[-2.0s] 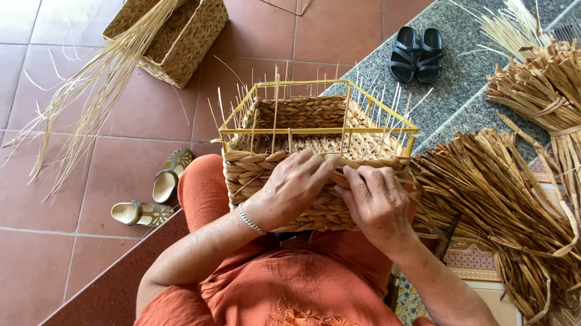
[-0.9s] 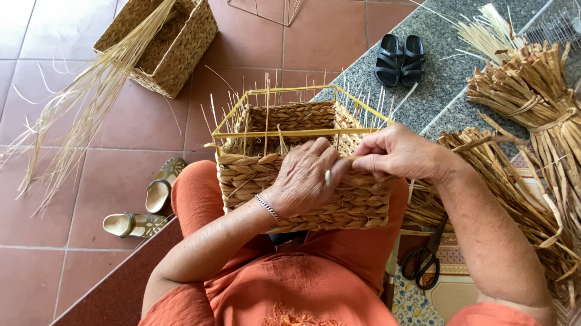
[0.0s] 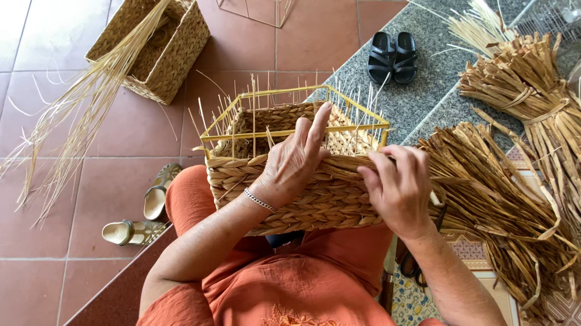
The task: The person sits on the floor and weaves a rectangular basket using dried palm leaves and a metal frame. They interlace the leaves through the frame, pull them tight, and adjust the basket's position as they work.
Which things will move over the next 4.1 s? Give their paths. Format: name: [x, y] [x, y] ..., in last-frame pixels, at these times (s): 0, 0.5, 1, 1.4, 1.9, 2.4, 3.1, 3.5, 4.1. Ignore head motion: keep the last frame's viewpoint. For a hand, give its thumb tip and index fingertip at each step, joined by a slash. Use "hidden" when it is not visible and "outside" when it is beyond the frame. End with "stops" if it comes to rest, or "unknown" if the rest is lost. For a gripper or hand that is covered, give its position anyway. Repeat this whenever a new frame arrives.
dried leaf weaving strands: [363, 165] [372, 169] [362, 167] [360, 158] [360, 161] [356, 173] [368, 171] [375, 162] [369, 158]
left hand: [324, 148]/[322, 113] [335, 148]/[325, 151] [339, 152]/[340, 149] [342, 177]/[331, 167] [328, 168]/[331, 160] [335, 153]/[327, 145] [342, 153]/[353, 148] [349, 181]/[360, 150] [337, 172]/[349, 159]
right hand: [357, 172]/[371, 165] [351, 185]/[354, 180] [365, 175]/[372, 169] [362, 144]/[372, 147] [354, 166]/[360, 158] [353, 167]/[367, 173] [369, 182]/[371, 172] [365, 163]/[364, 161] [361, 157]/[364, 150]

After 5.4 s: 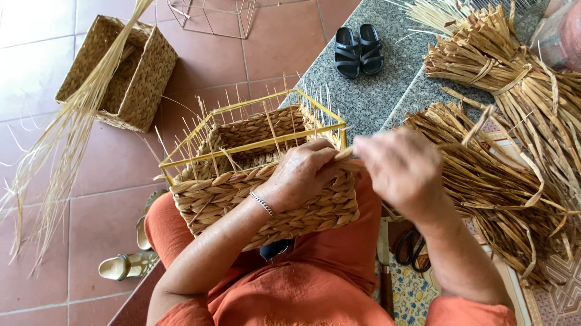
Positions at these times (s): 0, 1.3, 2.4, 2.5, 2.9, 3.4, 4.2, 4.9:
partly woven basket on yellow metal frame: [261, 172] [266, 169] [257, 168] [256, 167] [250, 169] [250, 168] [247, 171] [256, 170]
dried leaf weaving strands: [356, 156] [346, 171] [341, 160] [361, 153] [350, 153] [378, 142] [372, 115] [344, 130]
left hand: [339, 171]/[336, 158] [319, 150]/[318, 136] [317, 174]/[322, 162] [316, 176]/[319, 166] [317, 146]/[308, 112] [326, 156]/[334, 135] [348, 155]/[327, 159] [203, 172]/[149, 150]
right hand: [359, 145]/[363, 138] [390, 137]/[387, 140] [328, 155]/[337, 148] [325, 153]/[338, 149] [346, 161]/[358, 152] [386, 142]/[390, 141] [332, 129]/[336, 125] [347, 128]/[341, 130]

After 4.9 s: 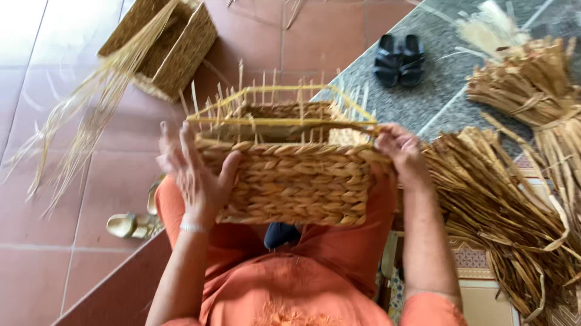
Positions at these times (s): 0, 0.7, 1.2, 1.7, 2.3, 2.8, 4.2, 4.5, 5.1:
partly woven basket on yellow metal frame: [286, 161] [289, 157] [287, 154] [280, 144] [247, 154] [305, 127] [286, 157] [283, 159] [287, 162]
dried leaf weaving strands: [381, 136] [397, 146] [406, 152] [400, 139] [261, 176] [248, 183] [239, 179] [239, 177] [244, 175]
left hand: [235, 154]/[190, 124] [226, 136]/[193, 106] [327, 152]/[335, 137] [358, 123]/[348, 132] [202, 143]/[196, 153] [198, 133]/[200, 140] [214, 164]/[224, 169] stops
right hand: [385, 135]/[378, 135] [448, 136]/[437, 138] [462, 161]/[452, 159] [461, 140]/[446, 139] [328, 98]/[326, 96] [402, 88]/[394, 80] [226, 198]/[228, 188] [214, 208]/[211, 189] [227, 192]/[225, 190]

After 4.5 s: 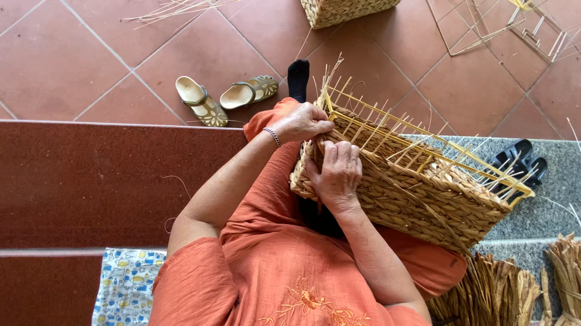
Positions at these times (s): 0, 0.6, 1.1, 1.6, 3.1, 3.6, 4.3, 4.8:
partly woven basket on yellow metal frame: [402, 177] [399, 180] [401, 182] [410, 178] [416, 181] [426, 182] stops
dried leaf weaving strands: [345, 152] [348, 153] [364, 161] [385, 170] [413, 199] [412, 190] [374, 200] [397, 183]
left hand: [331, 127]/[325, 128] [330, 124]/[327, 133] [326, 135]/[325, 135] [337, 137]/[339, 128] [343, 137]/[350, 130] [344, 163]/[361, 149] [351, 154]/[353, 151] [364, 143]/[365, 142]
right hand: [307, 160]/[325, 145] [324, 155]/[326, 151] [349, 141]/[346, 132] [364, 156]/[368, 154] [355, 168]/[371, 167] [372, 153]/[377, 150] [368, 154]/[383, 162] [375, 181]/[391, 178]

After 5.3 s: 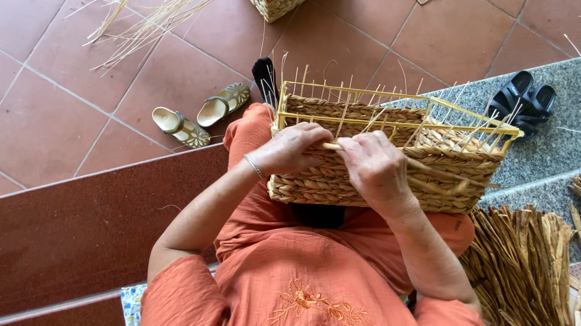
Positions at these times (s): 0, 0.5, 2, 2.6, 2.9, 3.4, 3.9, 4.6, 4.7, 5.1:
dried leaf weaving strands: [390, 158] [364, 167] [359, 187] [362, 185] [361, 185] [364, 189] [364, 183] [361, 185] [360, 184] [381, 162]
left hand: [319, 160]/[330, 138] [319, 148]/[324, 138] [338, 150]/[335, 142] [337, 146]/[347, 136] [329, 144]/[343, 128] [331, 144]/[341, 131] [327, 151]/[330, 144] [332, 134]/[330, 124] [334, 132]/[334, 115] [341, 141]/[344, 137]
right hand: [344, 147]/[348, 141] [342, 144]/[354, 138] [362, 130]/[363, 139] [374, 131]/[368, 138] [371, 131]/[367, 136] [370, 144]/[367, 140] [357, 152]/[363, 140] [351, 154]/[363, 158] [361, 157]/[373, 160] [347, 166]/[353, 165]

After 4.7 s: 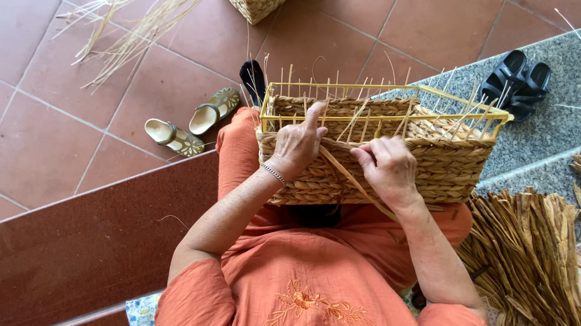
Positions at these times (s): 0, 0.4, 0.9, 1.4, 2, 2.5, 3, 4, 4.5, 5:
partly woven basket on yellow metal frame: [376, 147] [376, 149] [375, 148] [376, 150] [353, 144] [347, 151] [360, 148] [369, 147] stops
dried leaf weaving strands: [352, 178] [371, 154] [377, 150] [372, 153] [361, 148] [364, 157] [369, 148] [378, 145] [373, 152] [365, 157]
single dried leaf strand: hidden hidden hidden hidden hidden [488, 234] [483, 193] [349, 156] [350, 146] [351, 141]
left hand: [322, 129]/[319, 111] [330, 137]/[333, 133] [329, 157]/[338, 141] [332, 145]/[332, 139] [313, 129]/[309, 115] [309, 136]/[306, 129] [315, 143]/[317, 136] [324, 129]/[322, 108] [327, 148]/[340, 134] [336, 149]/[340, 134]
right hand: [349, 151]/[362, 153] [337, 162]/[342, 160] [350, 138]/[350, 132] [349, 140]/[359, 138] [442, 161]/[444, 164] [470, 207]/[472, 208] [467, 176]/[471, 177] [338, 165]/[352, 154] [352, 151]/[355, 145] [355, 137]/[359, 133]

